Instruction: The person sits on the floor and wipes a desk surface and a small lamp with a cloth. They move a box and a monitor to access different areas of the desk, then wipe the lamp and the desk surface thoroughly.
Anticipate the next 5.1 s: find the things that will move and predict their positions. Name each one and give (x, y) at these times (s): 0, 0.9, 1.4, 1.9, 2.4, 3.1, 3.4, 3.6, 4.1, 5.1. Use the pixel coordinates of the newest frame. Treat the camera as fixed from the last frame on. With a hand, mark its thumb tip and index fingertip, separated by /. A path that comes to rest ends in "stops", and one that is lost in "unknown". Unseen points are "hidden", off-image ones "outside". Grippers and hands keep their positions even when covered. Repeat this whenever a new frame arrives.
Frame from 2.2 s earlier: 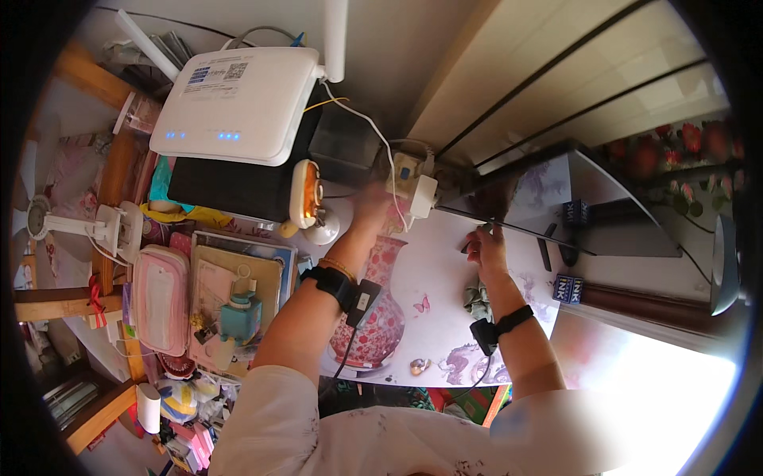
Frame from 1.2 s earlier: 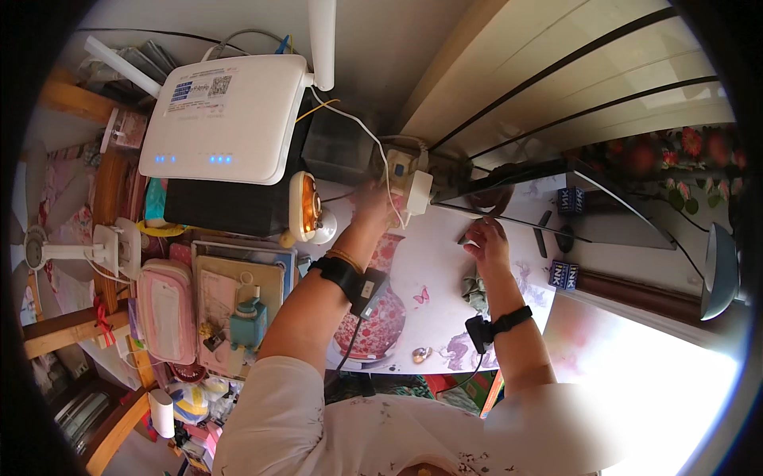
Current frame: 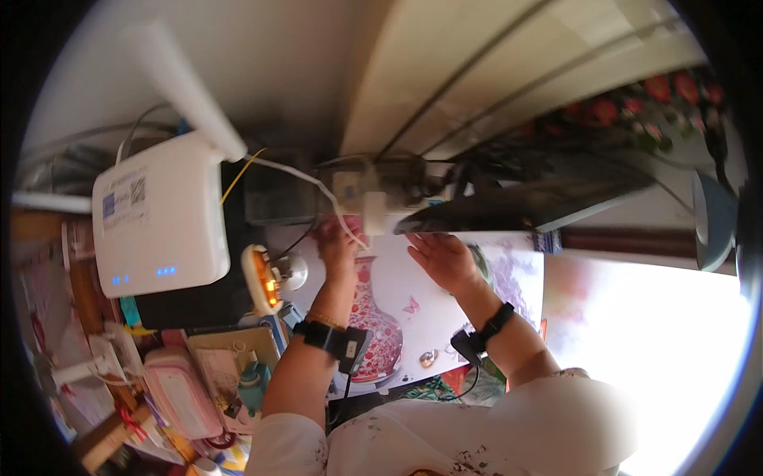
black computer monitor: (525, 202) (513, 200) (523, 217) (525, 241) (551, 276) (536, 293) stops
grey-green cloth: (479, 262) (479, 262) (479, 262) (479, 262) (479, 262) (479, 262) (479, 262) (469, 306) (350, 427) (316, 385)
left hand: (343, 223)/(340, 219) (369, 199)/(354, 144) (337, 251)/(338, 192) (361, 292)/(371, 225) (434, 392)/(447, 310) (451, 388)/(466, 329) (368, 379)/(386, 321) (348, 357)/(361, 327) (310, 352)/(335, 331) (275, 318)/(306, 305)
right hand: (436, 243)/(423, 234) (528, 204)/(515, 179) (520, 220)/(511, 202) (518, 234)/(512, 218) (530, 249)/(522, 241) (529, 264)/(516, 251) (456, 297)/(463, 277) (462, 313)/(459, 298) (383, 399)/(368, 381) (331, 373)/(326, 329)

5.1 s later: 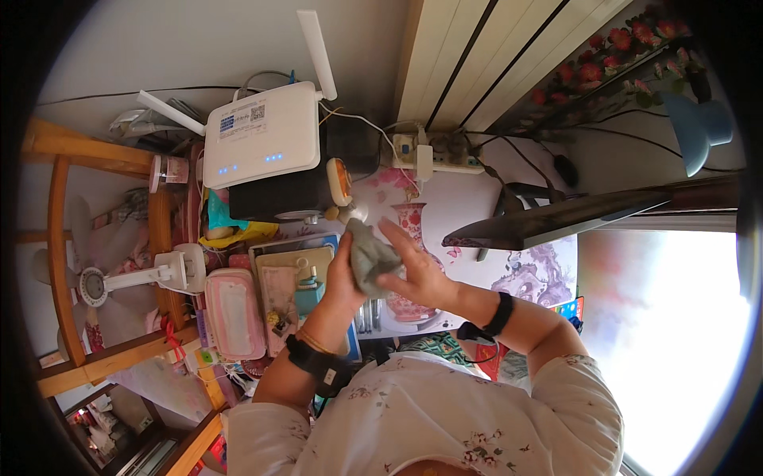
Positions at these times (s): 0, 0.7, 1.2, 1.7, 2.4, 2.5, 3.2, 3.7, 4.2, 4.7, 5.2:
grey-green cloth: (371, 257) (392, 174) (373, 150) (416, 282) (451, 298) (452, 297) (432, 284) (416, 213) (484, 186) (470, 173) (426, 187)
small white and gold lamp-like webcam: (343, 193) (343, 193) (343, 193) (343, 193) (332, 193) (333, 191) (351, 196) (357, 176) (385, 178) (383, 180) (370, 174)
left hand: (341, 232)/(367, 226) (334, 226)/(345, 217) (331, 233)/(328, 217) (344, 199)/(357, 170) (359, 220)/(344, 210) (358, 215)/(341, 205) (369, 213)/(370, 214) (363, 213)/(355, 220) (376, 216)/(372, 222) (374, 223)/(370, 224) (371, 215)/(365, 223)
right hand: (383, 275)/(383, 228) (406, 190)/(413, 160) (387, 173)/(378, 149) (413, 290)/(397, 268) (440, 303)/(428, 283) (441, 303)/(429, 283) (437, 304)/(424, 280) (427, 222)/(441, 205) (486, 190)/(502, 193) (468, 190)/(487, 191) (414, 209)/(435, 193)

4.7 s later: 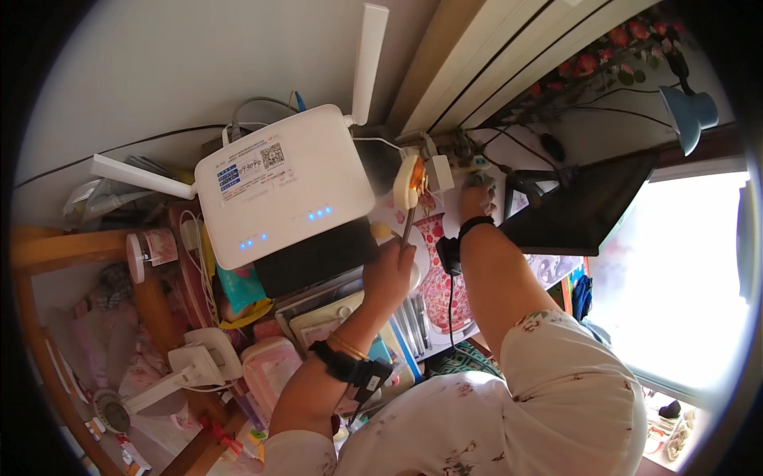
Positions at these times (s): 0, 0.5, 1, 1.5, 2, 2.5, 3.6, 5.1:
grey-green cloth: (479, 174) (443, 198) (412, 206) (413, 239) (426, 261) (480, 299) (424, 206) (442, 239)
small white and gold lamp-like webcam: (409, 202) (396, 199) (386, 202) (371, 207) (377, 204) (384, 203) (381, 230) (403, 219)
left hand: (412, 250)/(405, 252) (405, 243)/(397, 251) (396, 247)/(392, 259) (382, 253)/(378, 261) (382, 251)/(381, 254) (389, 246)/(390, 252) (390, 248)/(381, 250) (439, 233)/(429, 216)
right hand: (471, 188)/(487, 184) (428, 221)/(444, 199) (396, 224)/(397, 200) (401, 247)/(388, 239) (425, 278)/(412, 275) (484, 312)/(471, 305) (399, 215)/(392, 197) (505, 304)/(497, 287)

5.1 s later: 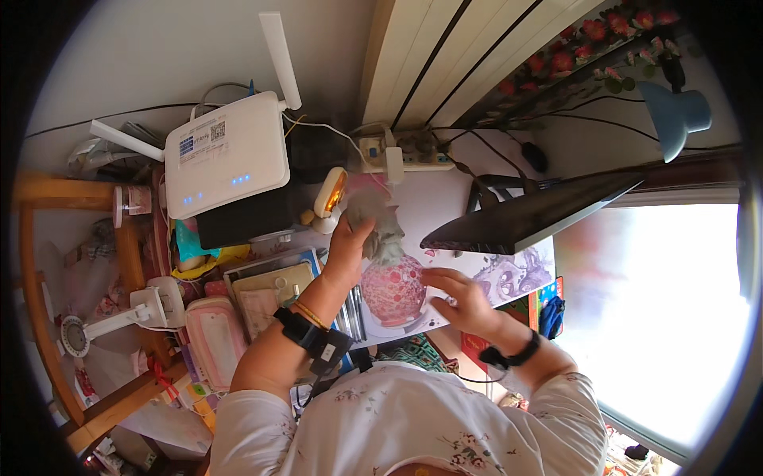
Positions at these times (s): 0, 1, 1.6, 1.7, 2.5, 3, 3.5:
black computer monitor: (531, 214) (531, 214) (528, 254) (527, 254) (544, 214) stops
grey-green cloth: (378, 226) (481, 158) (489, 192) (482, 180) (555, 126) (542, 122) (519, 122)
left hand: (373, 219)/(370, 202) (431, 191)/(429, 176) (444, 233)/(445, 220) (433, 231)/(431, 218) (510, 160)/(490, 88) (513, 129)/(508, 111) (441, 83)/(446, 71)
right hand: (434, 301)/(425, 282) (484, 158)/(454, 154) (484, 195)/(463, 198) (477, 181)/(459, 184) (601, 123)/(587, 97) (569, 106)/(540, 95) (588, 97)/(575, 76)

